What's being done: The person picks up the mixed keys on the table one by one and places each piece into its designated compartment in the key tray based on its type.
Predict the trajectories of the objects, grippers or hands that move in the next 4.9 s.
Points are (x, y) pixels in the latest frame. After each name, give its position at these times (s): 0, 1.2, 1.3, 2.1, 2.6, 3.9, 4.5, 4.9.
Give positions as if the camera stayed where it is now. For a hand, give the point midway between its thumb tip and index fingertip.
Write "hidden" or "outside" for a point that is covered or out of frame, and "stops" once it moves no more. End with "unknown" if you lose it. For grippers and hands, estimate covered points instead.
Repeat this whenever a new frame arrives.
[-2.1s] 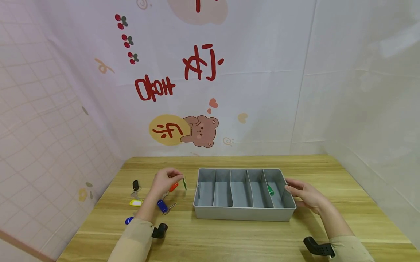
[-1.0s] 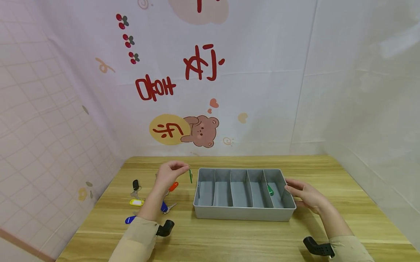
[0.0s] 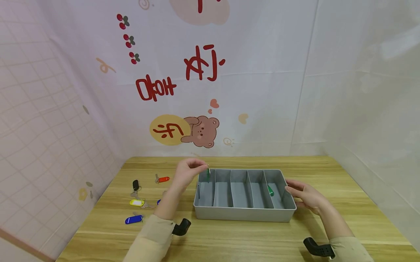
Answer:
key with green tag: (208, 174) (235, 180) (237, 181) (258, 187) (269, 187) (277, 188) stops
left hand: (207, 167) (236, 172) (238, 173) (260, 179) (271, 180) (280, 178) stops

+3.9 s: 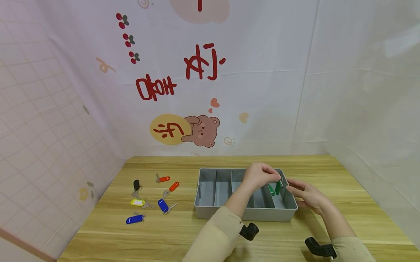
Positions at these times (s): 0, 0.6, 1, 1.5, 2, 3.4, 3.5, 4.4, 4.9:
key with green tag: (278, 188) (278, 188) (278, 190) (278, 201) stops
left hand: (281, 178) (280, 179) (280, 181) (279, 179) (279, 178) (274, 182) (272, 183) (255, 180) (241, 178)

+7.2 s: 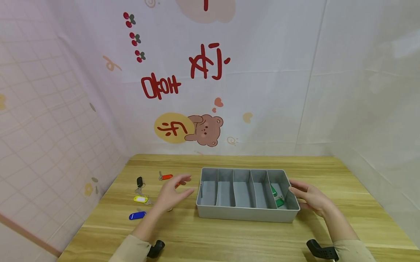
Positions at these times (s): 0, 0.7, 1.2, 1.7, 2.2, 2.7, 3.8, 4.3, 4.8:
key with blue tag: (166, 203) (166, 203) (166, 203) (167, 204) (169, 205) (168, 204) (169, 202) (172, 200) (175, 198)
left hand: (193, 184) (179, 192) (173, 198) (171, 203) (169, 208) (167, 212) (166, 207) (168, 202) (172, 196)

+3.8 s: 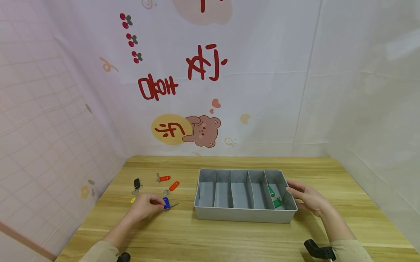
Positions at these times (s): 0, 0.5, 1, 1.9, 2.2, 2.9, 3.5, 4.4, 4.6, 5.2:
key with blue tag: (167, 204) (169, 202) (172, 199) (182, 195) (184, 190) (189, 181) (200, 178) (224, 179) (230, 180) (242, 181)
left hand: (163, 208) (165, 203) (169, 198) (178, 189) (180, 184) (186, 175) (197, 170) (223, 172) (228, 173) (242, 172)

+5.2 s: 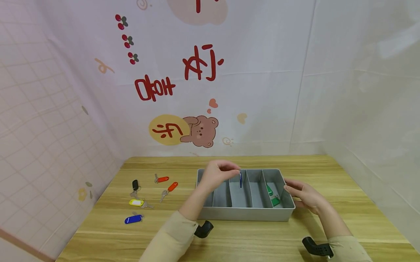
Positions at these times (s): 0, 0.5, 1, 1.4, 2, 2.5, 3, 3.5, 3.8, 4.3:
key with blue tag: (240, 180) (250, 178) (257, 177) (258, 177) (259, 177) (258, 178) (255, 182) (253, 191) stops
left hand: (240, 172) (251, 170) (257, 169) (259, 168) (260, 168) (259, 171) (257, 173) (257, 171) (258, 173) (256, 175)

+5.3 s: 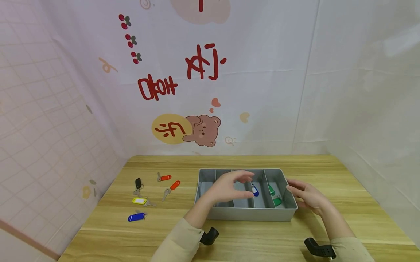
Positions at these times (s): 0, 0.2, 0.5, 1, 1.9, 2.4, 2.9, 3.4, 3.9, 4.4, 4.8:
left hand: (255, 186) (252, 188) (246, 191) (234, 192) (202, 192) (186, 194) (169, 195) (155, 201) (147, 211) (146, 215) (146, 217)

